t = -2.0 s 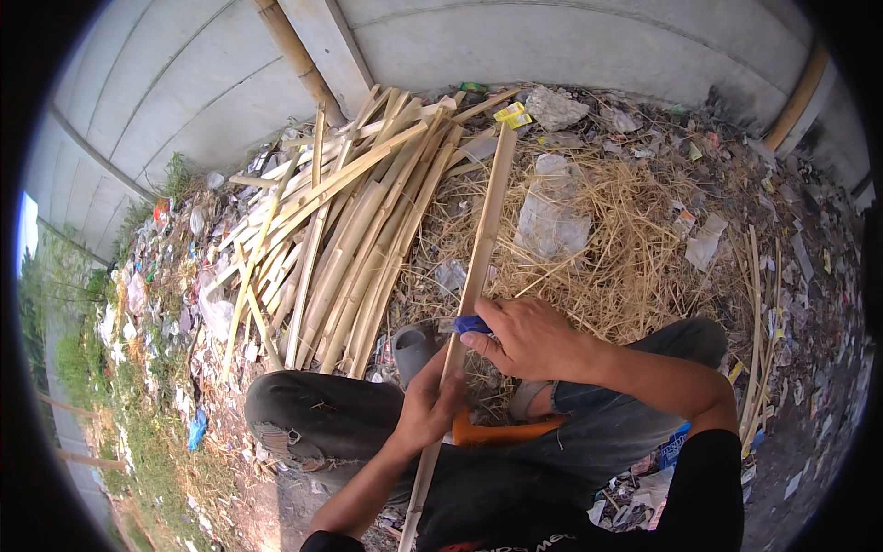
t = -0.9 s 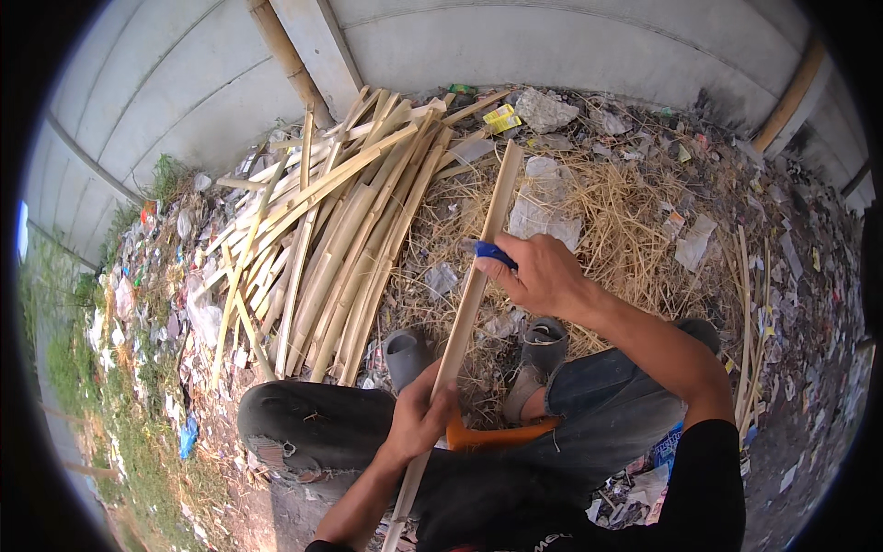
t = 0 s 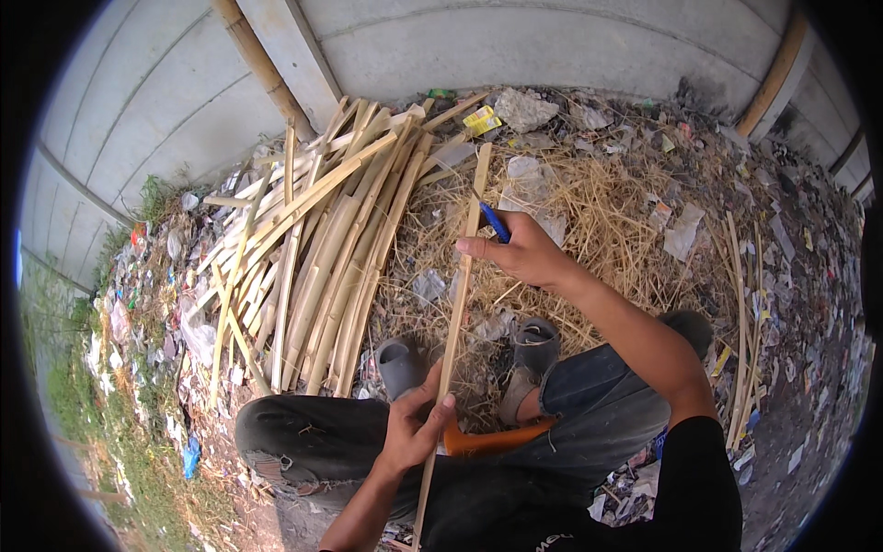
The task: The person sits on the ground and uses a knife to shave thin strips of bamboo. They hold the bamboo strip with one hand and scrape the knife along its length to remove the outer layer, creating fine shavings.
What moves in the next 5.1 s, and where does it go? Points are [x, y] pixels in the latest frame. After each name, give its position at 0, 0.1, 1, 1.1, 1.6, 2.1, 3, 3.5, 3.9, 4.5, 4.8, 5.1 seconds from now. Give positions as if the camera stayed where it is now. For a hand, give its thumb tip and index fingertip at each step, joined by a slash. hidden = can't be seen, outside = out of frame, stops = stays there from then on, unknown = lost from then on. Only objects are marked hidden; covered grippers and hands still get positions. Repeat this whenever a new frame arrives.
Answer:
long split bamboo strip: [453, 338] [453, 337] [563, 304] [541, 287] [512, 246] [567, 227] [573, 173] [558, 148] [471, 139] [322, 294] [433, 396] [424, 359]
blue utility knife: [495, 224] [498, 219] [660, 85] [621, 122] [550, 175] [645, 112] [669, 86] [639, 70] [507, 217] [488, 304] [491, 352] [456, 290]
left hand: [451, 399]/[443, 363] [452, 400]/[445, 363] [468, 481]/[464, 452] [463, 468]/[459, 438] [473, 413]/[488, 389] [442, 429]/[456, 415] [484, 345]/[462, 291] [492, 363]/[476, 312] [471, 350]/[479, 314] [375, 431]/[307, 394] [403, 443]/[374, 378] [429, 412]/[411, 370]
right hand: [462, 240]/[478, 249] [466, 230]/[484, 251] [639, 73]/[612, 80] [614, 84]/[583, 95] [515, 155]/[518, 186] [623, 77]/[626, 111] [636, 63]/[643, 109] [585, 70]/[594, 109] [459, 259]/[476, 237] [484, 321]/[473, 291] [509, 338]/[498, 328] [466, 313]/[461, 279]

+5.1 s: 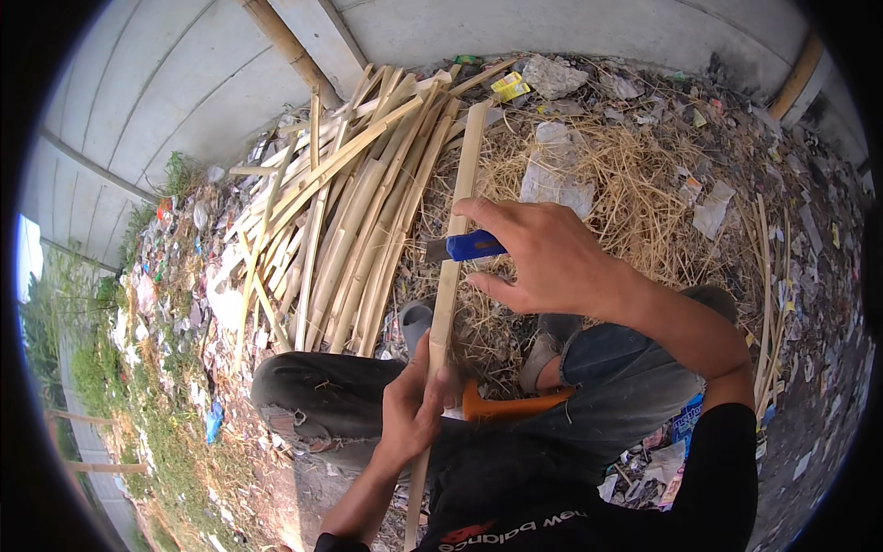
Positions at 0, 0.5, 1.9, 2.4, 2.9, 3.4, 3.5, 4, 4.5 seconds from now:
long split bamboo strip: [443, 317] [442, 311] [451, 329] [459, 322] [449, 321] [456, 325] [455, 322] [453, 319] [465, 332]
blue utility knife: [476, 246] [474, 290] [490, 256] [505, 271] [483, 314] [494, 264] [488, 295] [484, 287] [519, 225]
left hand: [445, 372]/[429, 329] [446, 334]/[432, 299] [458, 341]/[445, 320] [461, 348]/[449, 319] [455, 341]/[446, 315] [457, 343]/[453, 319] [459, 343]/[457, 319] [453, 338]/[459, 314] [467, 350]/[466, 324]
right hand: [485, 270]/[481, 235] [469, 305]/[485, 291] [479, 273]/[505, 272] [487, 295]/[512, 292] [471, 328]/[499, 318] [477, 291]/[503, 286] [477, 301]/[503, 296] [471, 305]/[499, 297] [497, 252]/[523, 256]

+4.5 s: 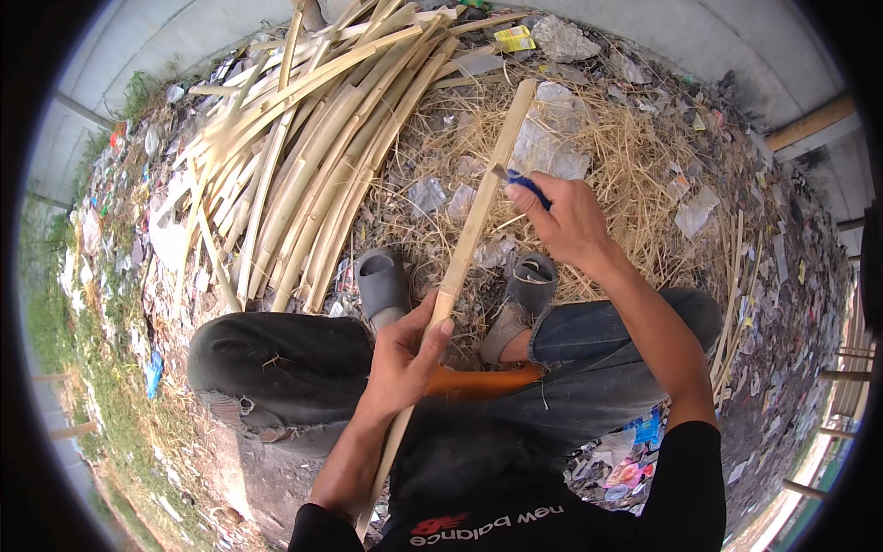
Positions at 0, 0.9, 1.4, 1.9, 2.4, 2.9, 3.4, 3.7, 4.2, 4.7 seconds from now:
long split bamboo strip: [446, 301] [459, 294] [452, 298] [464, 306] [456, 285] [439, 289] [422, 297] [426, 297] [449, 304] [447, 287]
blue utility knife: [527, 186] [510, 262] [525, 217] [585, 118] [565, 167] [497, 197] [453, 254] [468, 226] [546, 115] [551, 145]
left hand: [448, 325]/[445, 290] [455, 332]/[446, 292] [454, 337]/[441, 295] [456, 345]/[445, 304] [437, 326]/[462, 303] [425, 300]/[457, 293] [405, 290]/[446, 296] [404, 290]/[456, 283] [428, 302]/[475, 300] [412, 309]/[471, 307]
right hand: [499, 213]/[522, 221] [506, 254]/[529, 253] [517, 227]/[537, 232] [573, 131]/[586, 160] [550, 178]/[559, 194] [472, 224]/[499, 218] [445, 259]/[467, 247] [450, 240]/[478, 237] [534, 105]/[558, 136] [550, 151]/[558, 176]

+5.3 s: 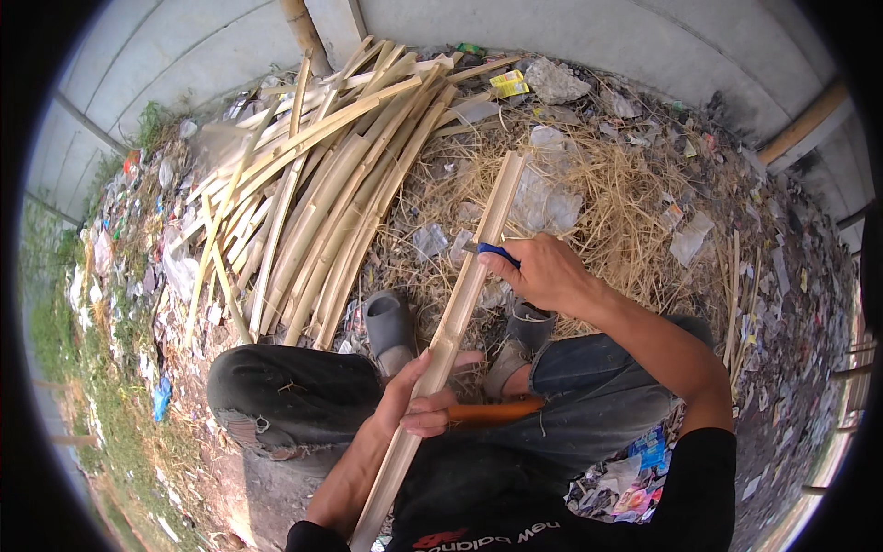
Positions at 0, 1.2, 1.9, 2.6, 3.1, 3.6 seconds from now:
long split bamboo strip: [447, 342] [445, 331] [455, 336] [461, 331] [461, 327] [459, 335]
blue utility knife: [495, 253] [481, 289] [524, 205] [552, 162] [539, 194] [537, 194]
left hand: [425, 350]/[475, 355] [439, 347]/[462, 344] [443, 358]/[467, 355] [451, 365]/[471, 356] stops
right hand: [486, 254]/[517, 266] [466, 308]/[487, 295] [491, 238]/[512, 242] [557, 160]/[561, 174] [528, 178]/[554, 204] [523, 186]/[545, 211]

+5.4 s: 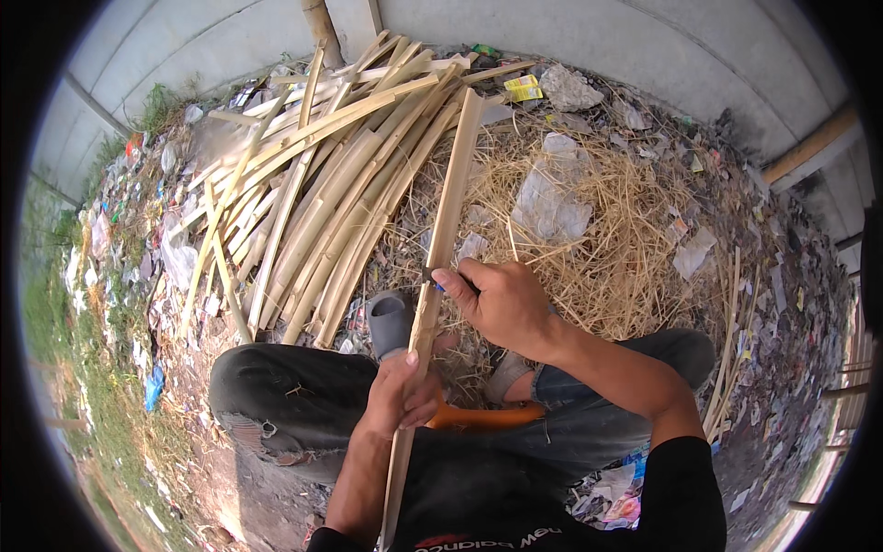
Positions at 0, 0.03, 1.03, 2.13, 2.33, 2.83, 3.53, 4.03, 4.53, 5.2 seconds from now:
blue utility knife: [443, 283] [445, 271] hidden [466, 248] [451, 298] [453, 291] [456, 282] [463, 293] [466, 283] [510, 237]
left hand: [414, 344]/[454, 340] [414, 345]/[453, 341] [414, 338]/[453, 335] [423, 336]/[450, 326] [418, 336]/[443, 325] [422, 339]/[452, 331] [425, 339]/[453, 331] [428, 341]/[454, 330] [428, 337]/[447, 349] [425, 341]/[461, 338]
right hand: [444, 267]/[468, 279] [449, 256]/[471, 269] [443, 315]/[449, 327] [444, 276]/[466, 279] [434, 310]/[458, 306] [447, 296]/[466, 322] [456, 270]/[477, 273] [442, 304]/[472, 303] [439, 306]/[477, 291] [472, 252]/[486, 251]

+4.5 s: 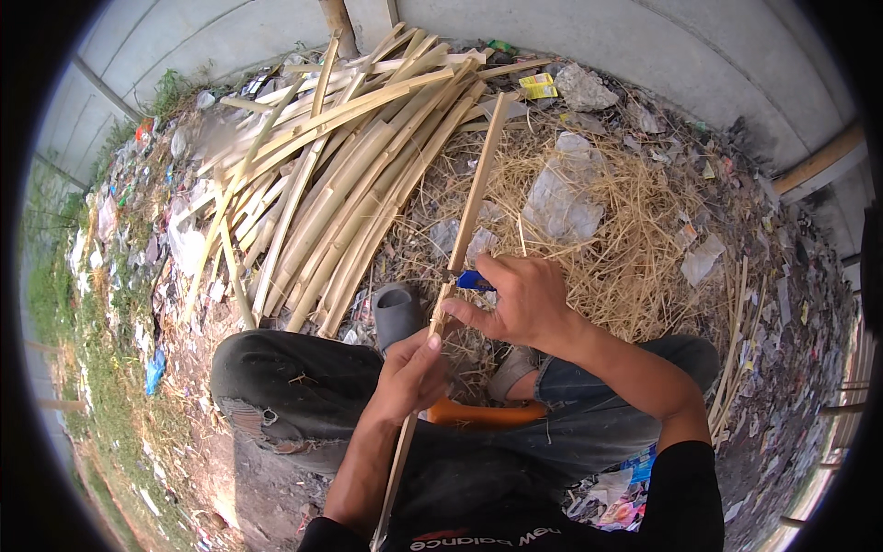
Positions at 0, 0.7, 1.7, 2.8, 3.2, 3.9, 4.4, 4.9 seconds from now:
long split bamboo strip: [439, 320] [444, 322] [458, 325] [429, 318] [439, 325] [447, 313] [441, 324] [454, 314]
blue utility knife: [475, 280] [522, 236] [504, 243] [467, 317] [496, 259] [557, 197] [484, 269] hidden
left hand: [435, 333]/[452, 346] [431, 337]/[467, 336] unknown
right hand: [447, 302]/[486, 289] [482, 249]/[497, 249] [469, 260]/[506, 281] [457, 331]/[484, 315] [480, 270]/[502, 272] [556, 203]/[561, 225] [465, 293]/[494, 288] [595, 150]/[594, 184]

